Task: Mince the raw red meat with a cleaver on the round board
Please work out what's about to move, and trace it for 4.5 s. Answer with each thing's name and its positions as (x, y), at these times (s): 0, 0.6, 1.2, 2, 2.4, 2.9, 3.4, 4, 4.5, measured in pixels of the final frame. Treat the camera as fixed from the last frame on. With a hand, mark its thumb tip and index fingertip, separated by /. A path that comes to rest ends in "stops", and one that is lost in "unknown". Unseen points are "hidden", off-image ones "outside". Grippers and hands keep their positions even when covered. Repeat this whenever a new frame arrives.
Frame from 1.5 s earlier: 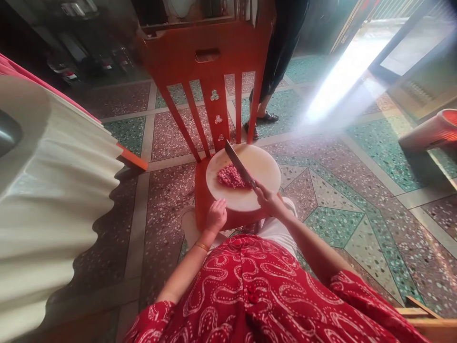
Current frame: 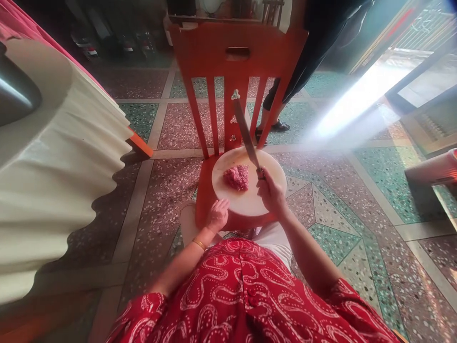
steel cleaver with dark handle: (247, 139) (242, 176) (239, 176) (244, 176) (244, 181) (236, 184) (229, 192) stops
pile of raw red meat: (236, 177) (236, 177) (236, 177) (236, 177) (236, 177) (237, 176) (220, 174) stops
round pale cutting board: (249, 181) (249, 181) (249, 181) (249, 181) (249, 181) (246, 182) (236, 182) (232, 185) (232, 185)
left hand: (226, 211)/(232, 204) (226, 211)/(232, 204) (226, 211)/(232, 204) (226, 211)/(232, 204) (240, 193)/(239, 201) (240, 184)/(237, 191) (227, 181)/(227, 189) (223, 181)/(224, 189) unknown
right hand: (259, 184)/(258, 170) (252, 188)/(250, 181) (253, 191)/(250, 182) (253, 192)/(252, 188) (250, 199)/(244, 193) (281, 172)/(282, 170) (268, 180)/(267, 178) (257, 202)/(253, 197) (235, 207)/(229, 202)

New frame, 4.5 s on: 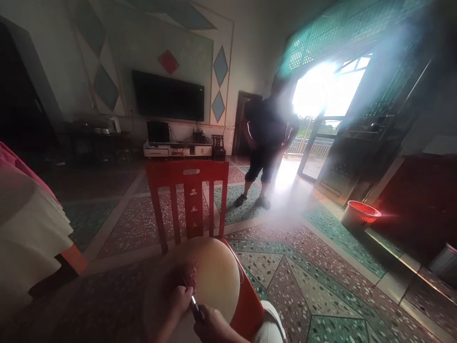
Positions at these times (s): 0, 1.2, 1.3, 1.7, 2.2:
steel cleaver with dark handle: (193, 300) (193, 288) (191, 270) (191, 248) (184, 275)
right hand: (200, 326)/(193, 319) (212, 303)/(210, 295) (211, 298)/(211, 294) (209, 288)/(208, 277) (202, 303)/(198, 286)

